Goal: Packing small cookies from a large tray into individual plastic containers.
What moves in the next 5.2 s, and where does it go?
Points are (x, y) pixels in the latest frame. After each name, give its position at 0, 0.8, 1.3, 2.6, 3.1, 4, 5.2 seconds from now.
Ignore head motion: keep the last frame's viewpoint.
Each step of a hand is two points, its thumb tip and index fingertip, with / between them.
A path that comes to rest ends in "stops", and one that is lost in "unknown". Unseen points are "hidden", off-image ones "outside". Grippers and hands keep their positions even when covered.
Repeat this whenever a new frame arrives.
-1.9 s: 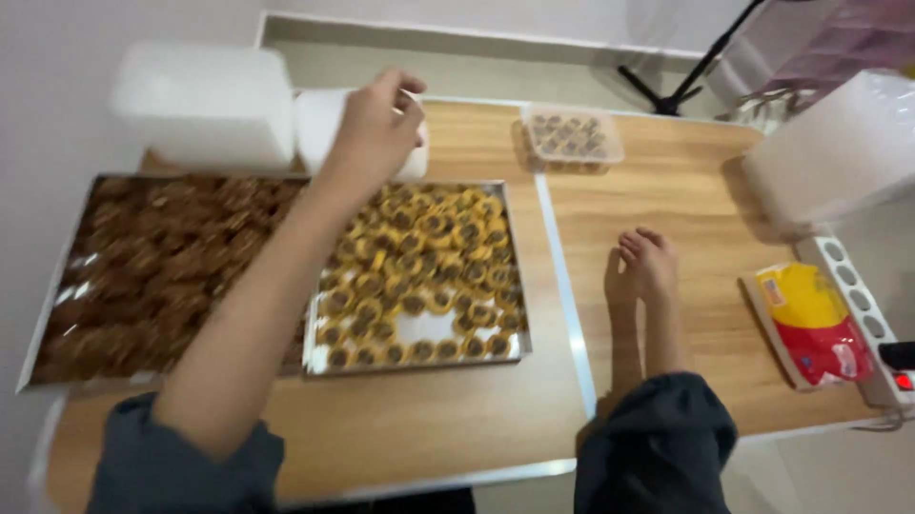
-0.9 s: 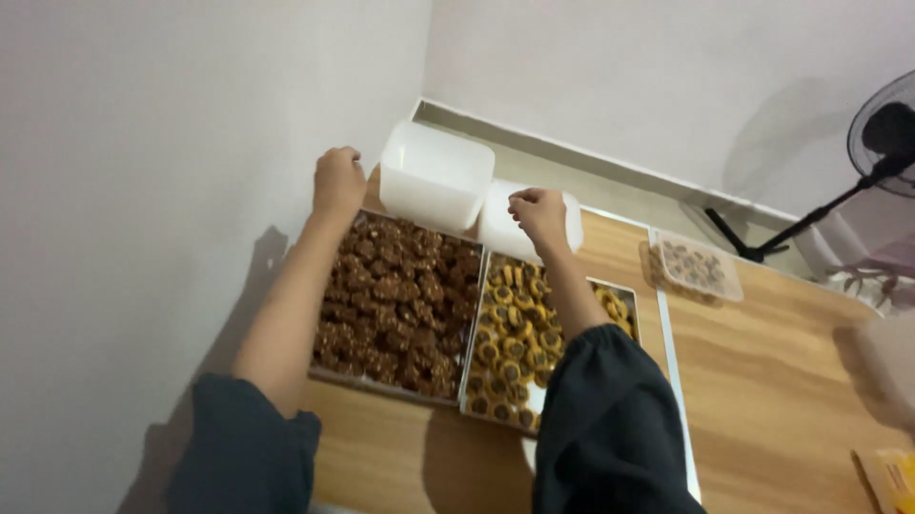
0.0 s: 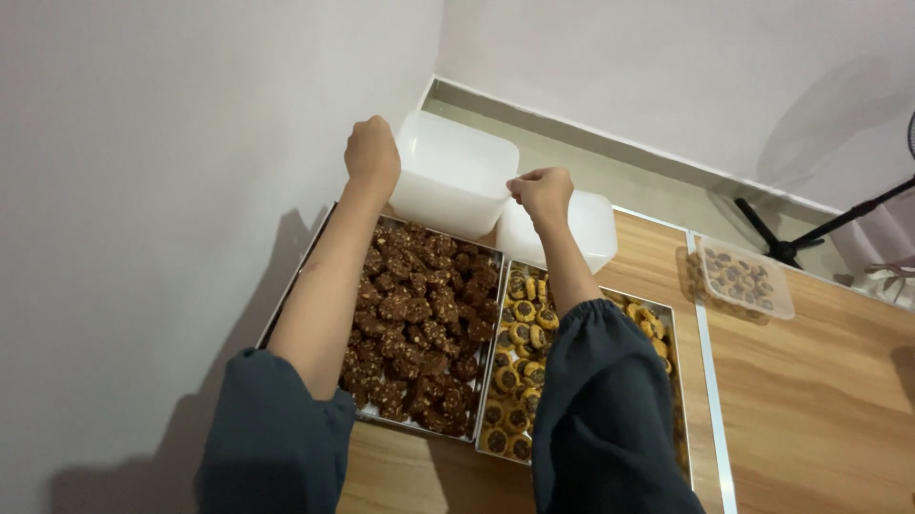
clear rectangular plastic container: (455, 160) (457, 155) (458, 154) (464, 139) (484, 110) outside outside
clear rectangular plastic lid: (456, 151) (460, 146) (461, 145) (468, 129) (496, 102) outside outside
left hand: (381, 139)/(385, 145) (388, 145)/(385, 144) (394, 145)/(386, 146) (421, 125)/(403, 129) (425, 116)/(414, 104) outside outside
right hand: (517, 188)/(517, 184) (480, 198)/(486, 191) (478, 200)/(484, 187) (490, 174)/(493, 165) (511, 161)/(516, 157) outside outside

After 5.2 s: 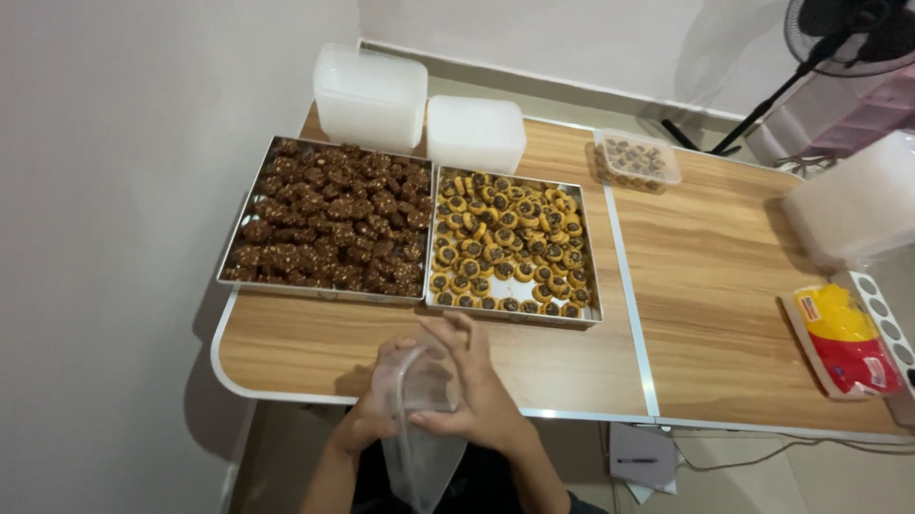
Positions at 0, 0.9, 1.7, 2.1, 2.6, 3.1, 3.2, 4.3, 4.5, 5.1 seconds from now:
clear rectangular plastic container: (417, 421) (455, 486) (442, 450) (444, 443) (442, 444) (441, 440) (432, 437) (440, 369) stops
clear rectangular plastic lid: (427, 421) (463, 485) (449, 449) (452, 444) (450, 444) (450, 440) (442, 437) (454, 369) stops
left hand: (396, 433)/(409, 340) (439, 475)/(468, 433) (431, 402)/(449, 358) (434, 408)/(448, 362) (439, 443)/(455, 383) (433, 443)/(448, 382) (412, 410)/(439, 360) (445, 306)/(454, 274) (448, 305)/(452, 270) (437, 310)/(437, 276)
right hand: (410, 423)/(421, 321) (456, 456)/(457, 454) (427, 409)/(443, 360) (431, 414)/(447, 358) (429, 446)/(446, 348) (423, 452)/(449, 366) (437, 422)/(453, 359) (440, 267)/(457, 278) (447, 259)/(456, 279) (429, 252)/(446, 280)

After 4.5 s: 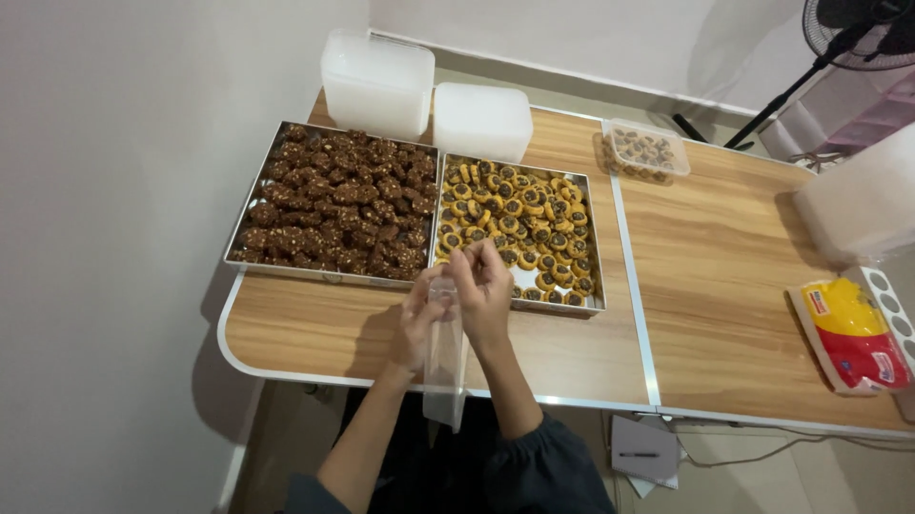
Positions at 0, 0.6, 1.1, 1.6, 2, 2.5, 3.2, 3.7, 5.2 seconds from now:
clear rectangular plastic container: (445, 354) (442, 354) (440, 363) (411, 351) (412, 350) (415, 358) (420, 365) (415, 367) (450, 407)
clear rectangular plastic lid: (459, 354) (454, 354) (452, 363) (420, 351) (419, 350) (422, 358) (428, 366) (423, 369) (458, 411)
left hand: (451, 295)/(456, 263) (440, 300)/(442, 268) (429, 298)/(428, 269) (371, 300)/(399, 273) (362, 288)/(388, 282) (366, 307)/(402, 282) (372, 332)/(408, 284) (368, 335)/(399, 283) (430, 406)/(462, 355)
right hand: (451, 250)/(459, 269) (433, 242)/(450, 269) (430, 237)/(434, 273) (462, 254)/(462, 267) (474, 303)/(464, 310) (453, 348)/(456, 334) (459, 333)/(466, 338) (461, 343)/(460, 341) (489, 382)/(495, 384)

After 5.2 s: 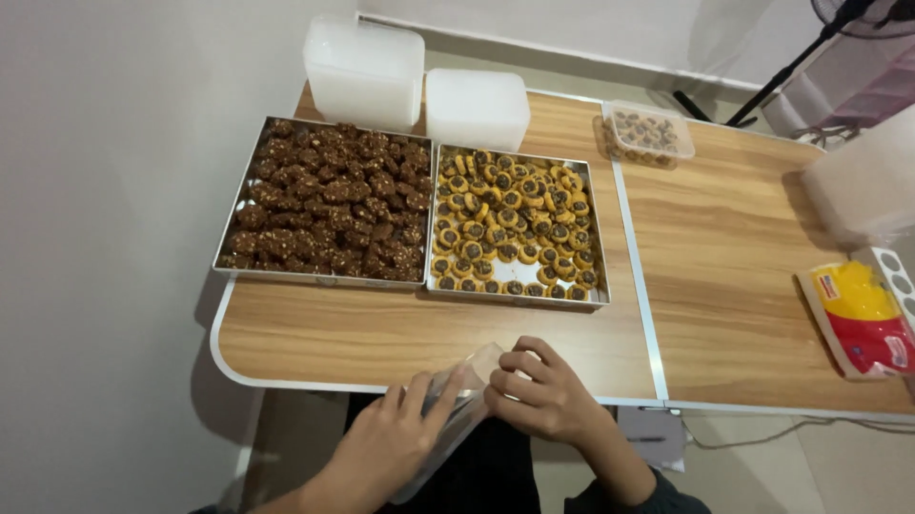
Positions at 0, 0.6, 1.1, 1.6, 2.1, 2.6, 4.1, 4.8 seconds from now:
clear rectangular plastic container: (446, 418) (447, 407) (475, 417) (468, 478) (440, 434) (428, 434) (401, 424) (379, 423)
clear rectangular plastic lid: (455, 423) (457, 411) (488, 422) (497, 477) (459, 436) (448, 436) (425, 425) (399, 425)
left hand: (426, 417)/(457, 364) (430, 411)/(455, 363) (472, 479)/(483, 426) outside/(489, 457) (436, 453)/(481, 378) (423, 449)/(461, 377) (385, 454)/(419, 361) (360, 470)/(390, 369)
right hand: (486, 391)/(492, 393) (492, 383)/(479, 356) (486, 429)/(510, 335) outside/(469, 416) (492, 369)/(496, 356) (479, 370)/(480, 350) (437, 399)/(443, 374) (432, 422)/(442, 402)

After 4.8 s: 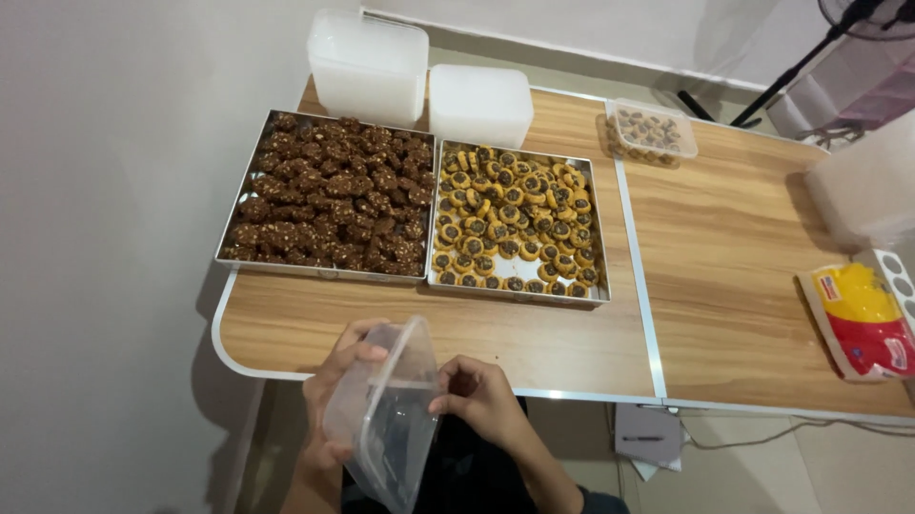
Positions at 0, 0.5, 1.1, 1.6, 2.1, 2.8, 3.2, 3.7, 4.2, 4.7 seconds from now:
clear rectangular plastic container: (377, 411) (409, 477) (426, 488) (437, 481) (405, 450) (392, 369) (388, 363) (417, 343) (409, 342) (414, 336)
clear rectangular plastic lid: (397, 414) (436, 474) (445, 484) (456, 474) (485, 443) (541, 348) (668, 340) (649, 324) (658, 304) (658, 304)
left hand: (358, 455)/(388, 357) (416, 507)/(404, 439) (416, 510)/(422, 507) (434, 498)/(431, 489) (391, 447)/(411, 400) (330, 348)/(407, 311) (365, 406)/(328, 322) (415, 393)/(351, 307) (408, 391)/(350, 303) (379, 356)/(409, 296)
right hand: (430, 413)/(440, 393) (444, 473)/(444, 445) (444, 498)/(444, 480) (454, 489)/(454, 468) (531, 411)/(532, 405) (591, 370)/(588, 364) (702, 398)/(717, 407) (652, 373)/(662, 374) (586, 335)/(610, 318) (598, 302)/(620, 299)

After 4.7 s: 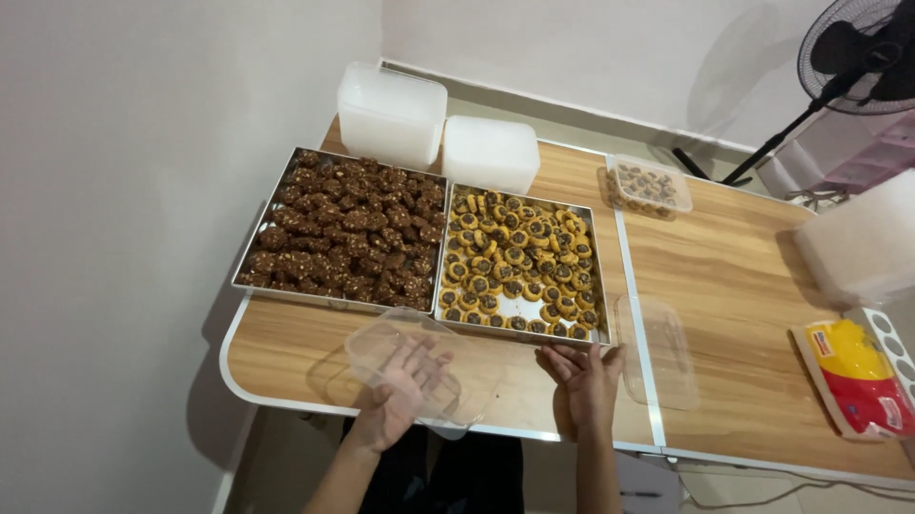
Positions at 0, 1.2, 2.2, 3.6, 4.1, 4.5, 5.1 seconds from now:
clear rectangular plastic container: (422, 371) (426, 360) (427, 355) (446, 375) stops
left hand: (388, 390)/(418, 332) (391, 378)/(422, 321) (396, 377)/(419, 319) (401, 417)/(386, 353) (372, 368)/(380, 351) (372, 363)/(375, 361) (387, 370)/(389, 372)
right hand: (600, 347)/(621, 345) (593, 343)/(603, 333) (589, 338)/(601, 324) (473, 431)/(501, 375) (506, 428)/(520, 371) (513, 421)/(517, 370) (514, 412)/(509, 385)

